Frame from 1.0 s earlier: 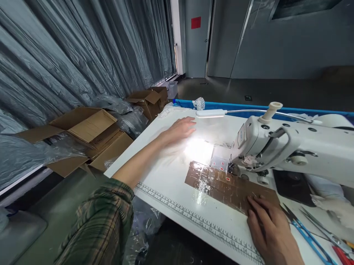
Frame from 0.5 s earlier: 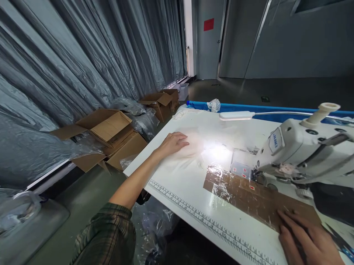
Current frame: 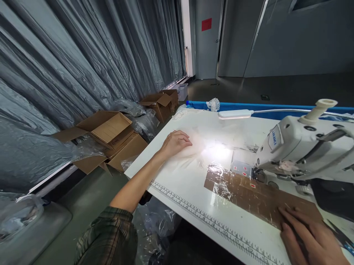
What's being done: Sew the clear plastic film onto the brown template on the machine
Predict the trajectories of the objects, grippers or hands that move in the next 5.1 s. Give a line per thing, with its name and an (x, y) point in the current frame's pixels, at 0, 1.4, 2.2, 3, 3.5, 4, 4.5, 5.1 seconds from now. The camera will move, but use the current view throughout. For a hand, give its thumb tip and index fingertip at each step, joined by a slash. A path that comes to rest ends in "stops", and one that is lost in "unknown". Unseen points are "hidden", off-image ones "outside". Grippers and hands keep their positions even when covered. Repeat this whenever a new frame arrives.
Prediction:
sheer translucent fabric piece: hidden (246, 191) (262, 211) (232, 189) (187, 152) (162, 122) (230, 173) (250, 192)
left hand: (191, 145)/(190, 146) (198, 148)/(209, 144) (261, 206)/(252, 201) (231, 188)/(231, 187) (197, 150)/(198, 147) (158, 115)/(160, 118) (224, 173)/(228, 173) (235, 187)/(236, 187)
right hand: (283, 233)/(280, 212) (252, 237)/(243, 221) (264, 224)/(248, 204) (242, 201)/(237, 190) (212, 202)/(209, 188) (210, 140)/(210, 137) (241, 178)/(237, 167) (284, 204)/(273, 195)

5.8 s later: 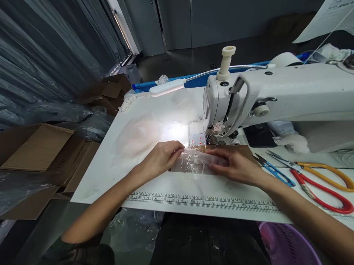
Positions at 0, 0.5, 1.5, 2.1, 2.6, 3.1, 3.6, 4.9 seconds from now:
sheer translucent fabric piece: (196, 158) (199, 145) (204, 155) (198, 159) (194, 151) (201, 155) (200, 159) (203, 159)
left hand: (184, 152)/(186, 153) (197, 128)/(199, 130) (200, 157)/(201, 156) (198, 157)/(198, 156) (200, 136)/(197, 133) (199, 158)/(196, 161) (200, 164)/(200, 165) (202, 167)/(203, 166)
right hand: (210, 167)/(204, 157) (217, 151)/(214, 143) (215, 155)/(210, 149) (203, 163)/(205, 167) (207, 155)/(205, 150) (215, 155)/(205, 151) (216, 174)/(202, 168) (214, 158)/(204, 151)

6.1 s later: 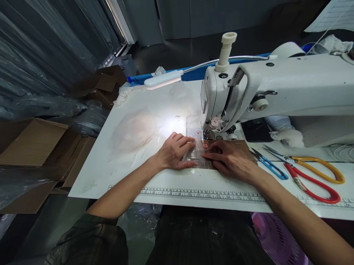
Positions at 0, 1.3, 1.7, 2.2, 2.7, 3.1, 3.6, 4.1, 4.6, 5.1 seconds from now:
sheer translucent fabric piece: (196, 152) (198, 151) (198, 147) (199, 146) (199, 146) (200, 146) (204, 150) stops
left hand: (199, 168)/(196, 148) (201, 160)/(198, 147) (200, 148)/(200, 144) (200, 143)/(201, 141) (200, 144)/(202, 141) (200, 145)/(204, 139) (199, 155)/(202, 156) (198, 158)/(201, 157) (198, 155)/(200, 156) (199, 158)/(200, 157)
right hand: (213, 161)/(202, 158) (213, 161)/(202, 158) (213, 158)/(203, 153) (213, 155)/(204, 150) stops

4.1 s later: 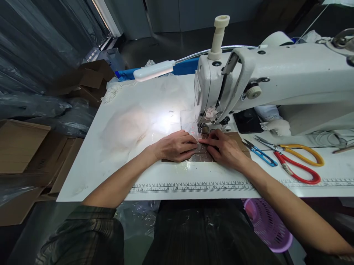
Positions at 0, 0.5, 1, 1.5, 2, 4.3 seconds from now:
sheer translucent fabric piece: (198, 145) (197, 145) (198, 144) (197, 143) (196, 142) (181, 109)
left hand: (194, 152)/(197, 150) (194, 148)/(195, 149) (194, 151)/(195, 151) (193, 152)/(197, 148) (193, 149)/(198, 143) (182, 108)/(183, 110)
right hand: (209, 146)/(199, 142) (208, 147)/(199, 142) (209, 147)/(199, 142) (208, 146)/(199, 139) (205, 144)/(200, 137) (224, 162)/(219, 150)

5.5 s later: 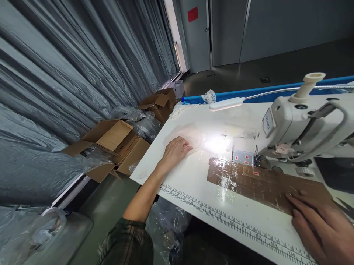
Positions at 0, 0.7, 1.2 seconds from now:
sheer translucent fabric piece: (185, 144) (220, 171) (238, 184)
left hand: (190, 147)/(188, 148) (220, 169)/(228, 169) (272, 245)/(276, 233)
right hand: (292, 219)/(288, 194) (291, 217)/(286, 194) (298, 216)/(287, 195)

